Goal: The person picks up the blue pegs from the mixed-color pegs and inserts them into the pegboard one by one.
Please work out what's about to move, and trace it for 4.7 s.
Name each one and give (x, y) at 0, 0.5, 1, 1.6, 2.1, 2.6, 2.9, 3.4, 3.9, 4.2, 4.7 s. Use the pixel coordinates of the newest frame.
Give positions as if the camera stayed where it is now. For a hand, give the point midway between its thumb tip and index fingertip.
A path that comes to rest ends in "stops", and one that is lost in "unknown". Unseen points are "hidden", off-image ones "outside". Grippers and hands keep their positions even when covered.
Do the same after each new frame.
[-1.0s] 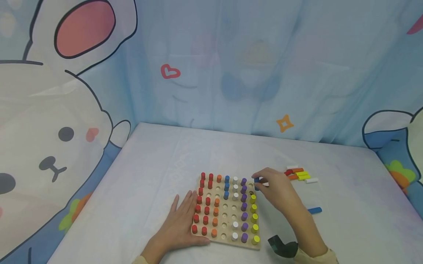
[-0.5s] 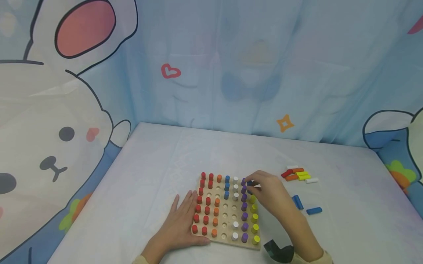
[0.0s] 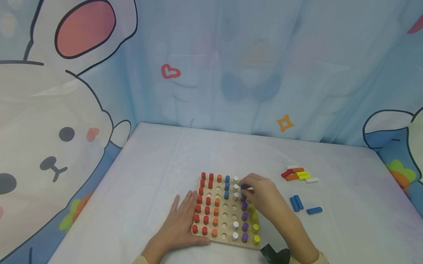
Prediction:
blue wooden peg: (244, 187) (236, 192) (230, 198) (227, 202) stops
right hand: (250, 187) (243, 192) (238, 199) (234, 201) stops

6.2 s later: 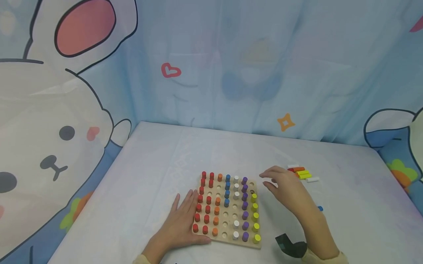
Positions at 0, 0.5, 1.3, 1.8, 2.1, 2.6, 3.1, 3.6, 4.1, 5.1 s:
blue wooden peg: (320, 208) (320, 208) (320, 208) (320, 208) (320, 208) (313, 211) (310, 213) hidden hidden hidden
right hand: (272, 180) (289, 176) (309, 179) (322, 191) (324, 200) (320, 203) stops

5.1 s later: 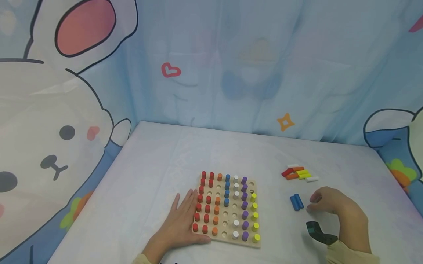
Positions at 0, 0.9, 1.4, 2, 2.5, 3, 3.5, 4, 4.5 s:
blue wooden peg: hidden hidden hidden (299, 179) (290, 181) (285, 183) (277, 182) (273, 185) (269, 186)
right hand: (317, 203) (317, 196) (311, 191) (300, 181) (294, 182) (292, 182) (287, 179) (283, 183) (279, 183)

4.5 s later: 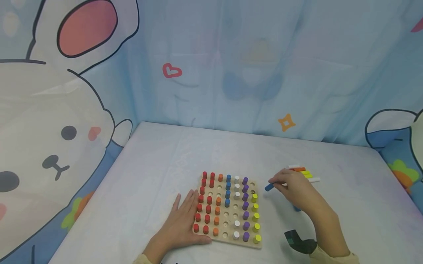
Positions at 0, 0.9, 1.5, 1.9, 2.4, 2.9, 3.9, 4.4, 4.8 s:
blue wooden peg: (270, 186) (255, 190) (242, 198) (235, 203) (229, 209) (227, 213) stops
right hand: (280, 183) (266, 190) (253, 198) (247, 202) (239, 207) (237, 210) stops

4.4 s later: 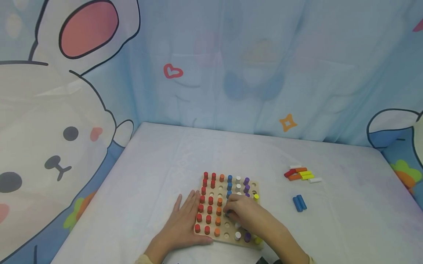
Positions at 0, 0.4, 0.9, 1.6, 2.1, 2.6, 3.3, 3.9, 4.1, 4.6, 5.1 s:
blue wooden peg: (302, 202) (302, 202) (302, 202) (302, 202) (302, 202) (302, 202) (301, 201) (298, 195) (297, 194) (292, 189) (292, 188)
right hand: (237, 212) (237, 211) (249, 203) (282, 188) (301, 188) (308, 195) (308, 199) (305, 195) (302, 194) (299, 189) (298, 188)

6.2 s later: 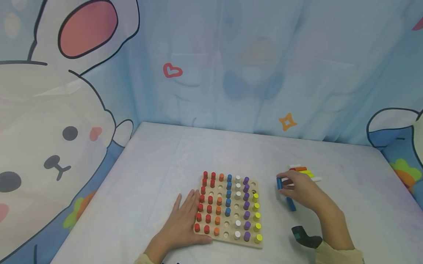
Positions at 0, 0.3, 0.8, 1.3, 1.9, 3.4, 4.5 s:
blue wooden peg: (279, 183) (275, 184) (271, 188) (265, 191) (254, 195) (228, 220) (228, 222)
right hand: (286, 184) (281, 183) (278, 189) (275, 190) (263, 192) (237, 221) (235, 223)

